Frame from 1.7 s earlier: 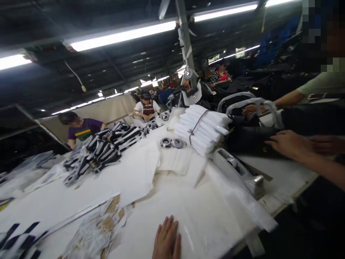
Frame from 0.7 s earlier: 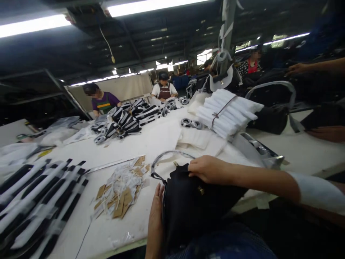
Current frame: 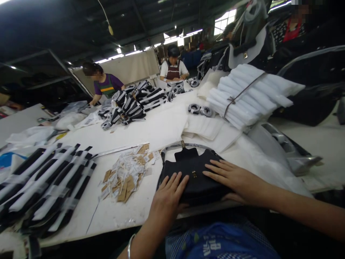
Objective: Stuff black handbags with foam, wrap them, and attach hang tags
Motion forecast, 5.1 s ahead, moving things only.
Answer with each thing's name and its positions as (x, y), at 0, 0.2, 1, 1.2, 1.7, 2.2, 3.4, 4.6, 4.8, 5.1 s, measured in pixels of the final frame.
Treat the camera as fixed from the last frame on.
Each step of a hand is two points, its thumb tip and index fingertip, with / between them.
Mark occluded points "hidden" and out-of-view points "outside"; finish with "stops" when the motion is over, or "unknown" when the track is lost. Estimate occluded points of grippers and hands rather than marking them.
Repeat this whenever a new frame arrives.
black handbag with gold clasp: (193, 176) (191, 176) (191, 176) (191, 176) (191, 176) (196, 179) (195, 175) (199, 174) stops
left hand: (186, 204)/(191, 178) (185, 201)/(195, 179) (196, 206)/(201, 189) (196, 206)/(200, 188) unknown
right hand: (224, 196)/(204, 174) (219, 194)/(200, 172) (198, 179)/(197, 178) (192, 180)/(196, 181) (188, 175)/(196, 186) (180, 144)/(181, 143) (202, 172)/(193, 169) (200, 179)/(193, 166) stops

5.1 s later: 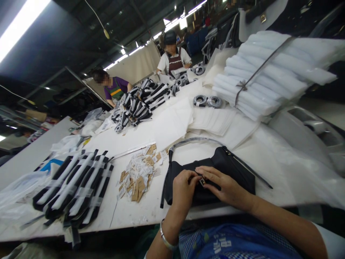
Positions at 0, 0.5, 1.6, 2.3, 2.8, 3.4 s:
left hand: (197, 176)/(199, 179) (196, 176)/(199, 180) (170, 240)/(173, 241) (155, 255)/outside (147, 254)/(145, 255) (136, 252)/(134, 247)

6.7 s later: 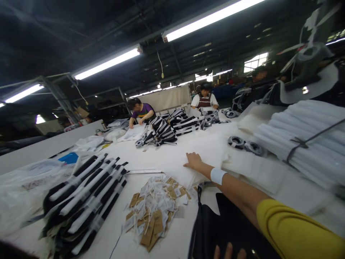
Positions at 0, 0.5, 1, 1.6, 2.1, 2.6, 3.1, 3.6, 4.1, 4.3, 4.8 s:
thin white tissue sheet: (199, 162) (196, 159) (192, 153) (252, 255) outside (255, 258) (269, 256) (262, 253) (260, 255) (260, 254) outside
right hand: (185, 162)/(187, 157) (188, 161)/(189, 157) (196, 155)/(190, 150) outside/(260, 247) outside/(255, 244) outside/(246, 243) outside/(248, 238) outside/(257, 256) outside outside/(256, 253) outside/(259, 250)

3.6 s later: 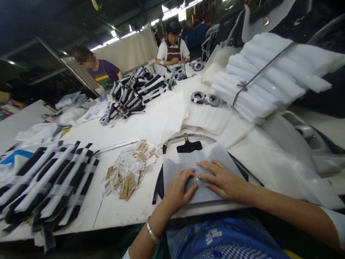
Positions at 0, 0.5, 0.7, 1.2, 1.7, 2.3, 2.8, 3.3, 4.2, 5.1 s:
black handbag with gold clasp: (190, 148) (190, 148) (190, 148) (190, 148) (190, 148) (190, 148) (190, 148) (190, 148) (194, 176) (195, 171)
left hand: (196, 187)/(196, 176) (196, 187)/(197, 175) (197, 187)/(197, 175) (198, 195)/(197, 173) (181, 172)/(185, 165) (183, 159)/(182, 158) (185, 161)/(187, 160) unknown
right hand: (206, 186)/(197, 178) (208, 186)/(197, 183) (208, 186)/(196, 177) (212, 190)/(199, 174) (216, 171)/(204, 165) (204, 154)/(197, 152) (202, 154)/(198, 159) (208, 176)/(199, 158) (191, 155)/(187, 156) (201, 183)/(196, 181)

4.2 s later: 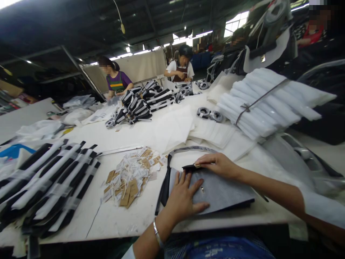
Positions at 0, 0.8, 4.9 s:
left hand: (210, 208)/(203, 180) (211, 208)/(207, 192) (203, 206)/(211, 202)
right hand: (200, 166)/(195, 165) (208, 195)/(203, 192) (208, 157)/(206, 155)

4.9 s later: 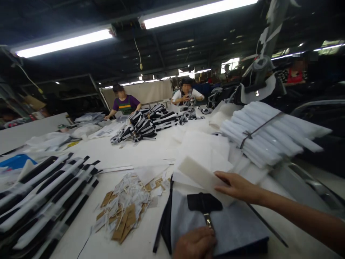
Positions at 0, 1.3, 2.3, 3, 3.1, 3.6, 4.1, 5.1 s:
black handbag with gold clasp: (208, 212) (208, 216) (206, 218) (205, 205) stops
white foam strip: (202, 176) (193, 213) (197, 190) (208, 222) (207, 221) (201, 214) (205, 220) (215, 224)
left hand: (212, 246)/(220, 241) (212, 250)/(220, 242) (214, 255)/(217, 241) (210, 255)/(217, 239) (206, 252)/(214, 236) (202, 248)/(211, 233) (201, 250)/(210, 235) (219, 254)/(216, 224)
right hand: (214, 183)/(211, 181) (218, 216)/(208, 211) (220, 201)/(206, 193) (241, 227)/(215, 216) (242, 228)/(215, 214) (238, 219)/(211, 207) (234, 229)/(209, 221) (226, 231)/(207, 216)

